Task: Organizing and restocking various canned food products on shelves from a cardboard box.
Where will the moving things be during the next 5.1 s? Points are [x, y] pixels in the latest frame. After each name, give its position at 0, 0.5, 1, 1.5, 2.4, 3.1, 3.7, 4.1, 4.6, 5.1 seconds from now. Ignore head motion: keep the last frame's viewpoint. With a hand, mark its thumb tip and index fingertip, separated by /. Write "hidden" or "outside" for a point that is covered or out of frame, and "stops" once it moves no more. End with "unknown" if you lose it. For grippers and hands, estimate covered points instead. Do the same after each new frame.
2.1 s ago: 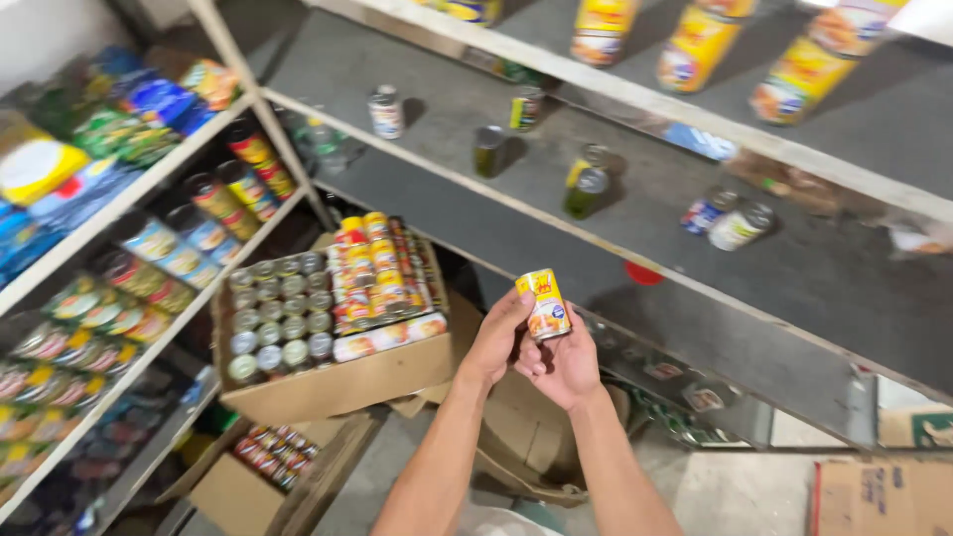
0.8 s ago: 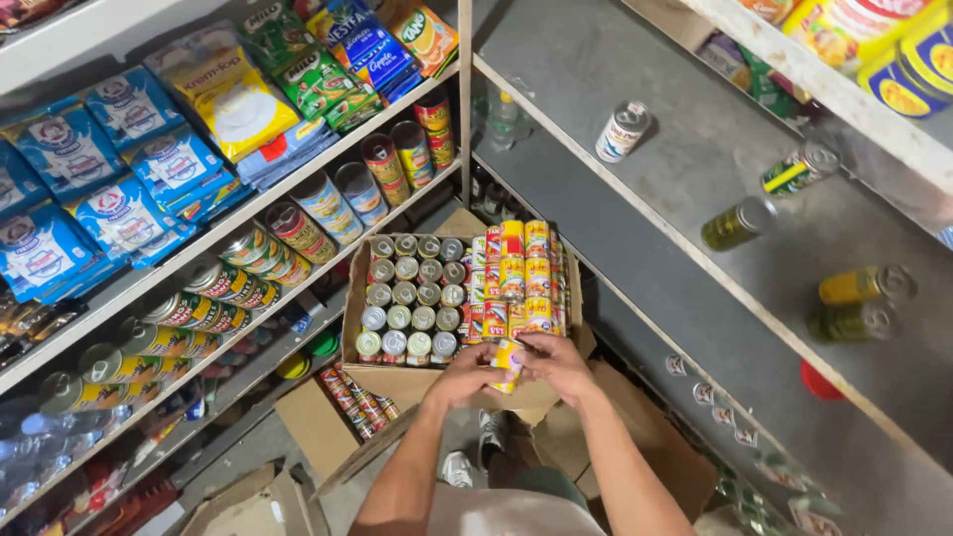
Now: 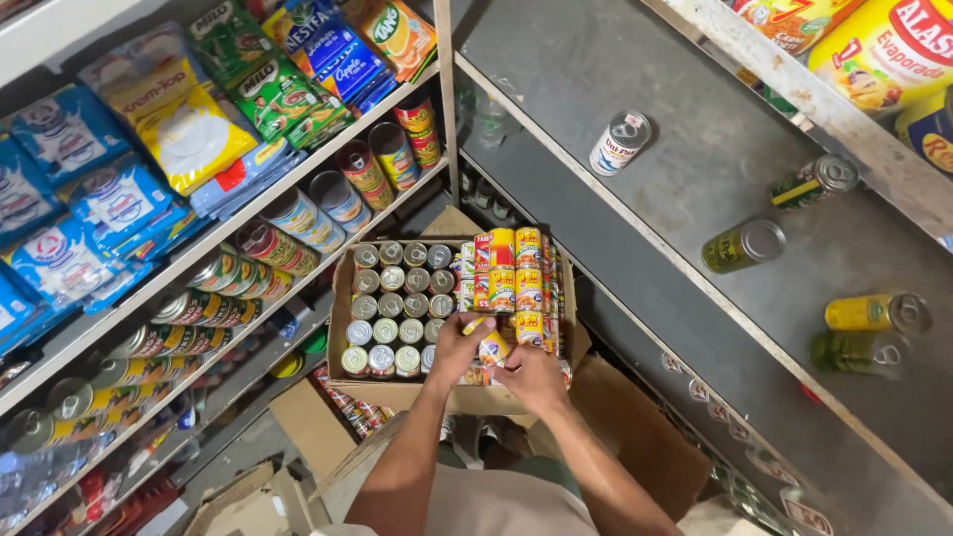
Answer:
small yellow-labelled food can: [490, 345] [503, 343] [500, 337] [506, 337] [508, 321] [508, 321] [508, 321] [508, 321] [508, 321] hidden
left hand: [487, 322]/[482, 319] [522, 323]/[489, 293] [515, 328]/[498, 305] [518, 326]/[503, 312] [510, 358]/[483, 287] [511, 354]/[479, 301] [509, 356]/[485, 299] [510, 351]/[484, 297] [533, 308]/[488, 274] [543, 285]/[495, 253]
right hand: [490, 374]/[505, 370] [498, 368]/[515, 334] [515, 358]/[513, 344] [512, 364]/[512, 345] [543, 282]/[538, 252] [508, 225]/[512, 230] [504, 224]/[503, 223] [495, 234]/[503, 225] [494, 234]/[523, 206] [503, 233]/[524, 213]

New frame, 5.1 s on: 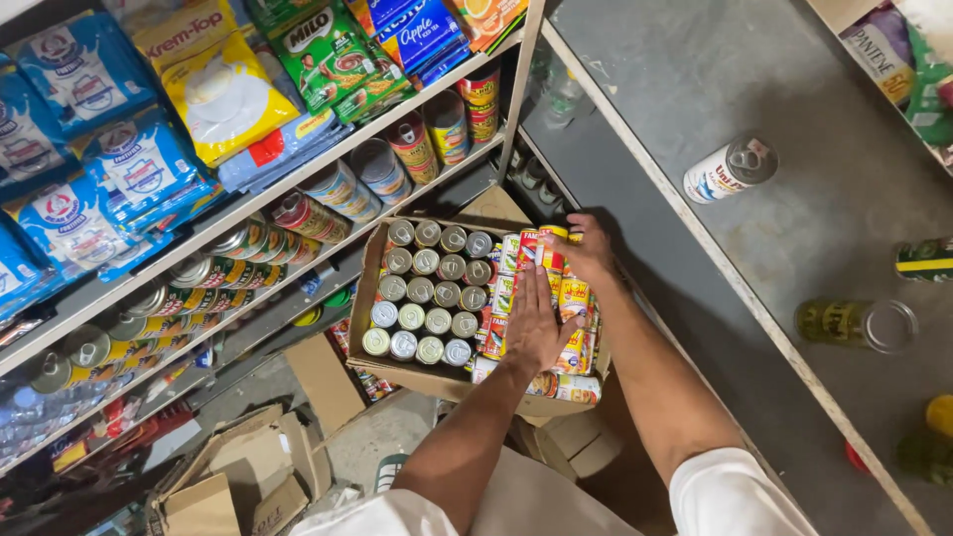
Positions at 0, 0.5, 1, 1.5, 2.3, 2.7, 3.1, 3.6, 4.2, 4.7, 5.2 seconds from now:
left hand: [583, 315]/[536, 267] [582, 316]/[536, 267] [581, 317]/[535, 268] [580, 317]/[535, 268] [581, 318]/[536, 268] [581, 318]/[535, 268] [583, 318]/[538, 267] [567, 303]/[531, 263] [509, 345]/[503, 316] [539, 356]/[522, 358] [469, 348]/[464, 308]
right hand: [547, 238]/[572, 217] [555, 244]/[576, 216] [553, 260]/[561, 214] [546, 252]/[571, 210] [543, 254]/[564, 218] [545, 254]/[561, 229] [544, 253]/[556, 234] [565, 228]/[585, 209] [595, 287]/[609, 276] [571, 315]/[556, 325] [531, 348]/[477, 349]

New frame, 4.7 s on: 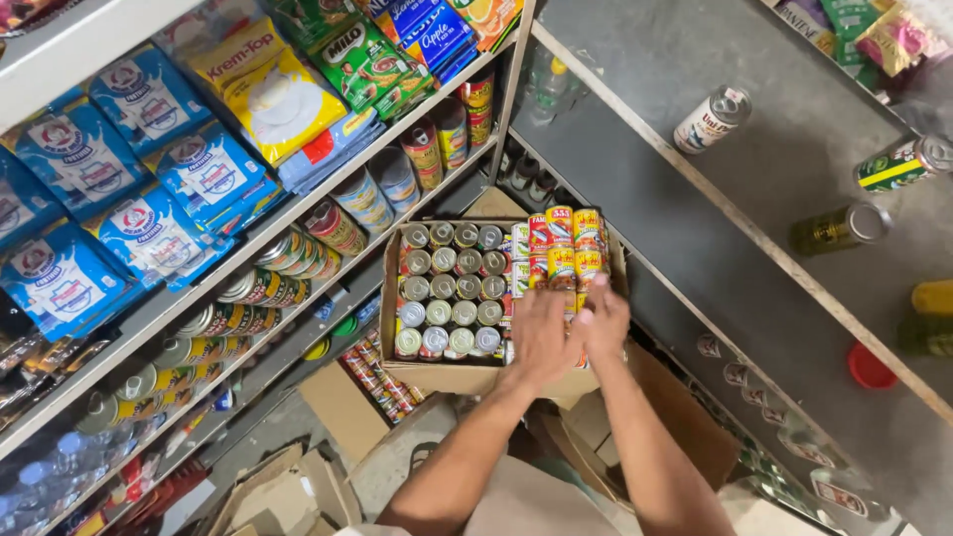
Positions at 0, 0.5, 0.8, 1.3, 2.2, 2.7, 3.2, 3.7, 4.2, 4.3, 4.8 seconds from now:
left hand: [583, 310]/[565, 319] [512, 321]/[500, 287] [403, 313]/[377, 297] [386, 302]/[365, 297] [395, 313]/[372, 309] [381, 309]/[372, 314] [402, 311]/[402, 306] [383, 281]/[405, 294] [398, 274]/[411, 285] stops
right hand: [598, 280]/[585, 293] [577, 300]/[525, 312] [637, 296]/[618, 299] [630, 306]/[631, 302] [610, 311]/[609, 310] [616, 300]/[632, 298] [632, 282]/[614, 294] [636, 280]/[614, 288] [622, 286]/[625, 295] [624, 289]/[624, 297] [621, 293]/[621, 308]

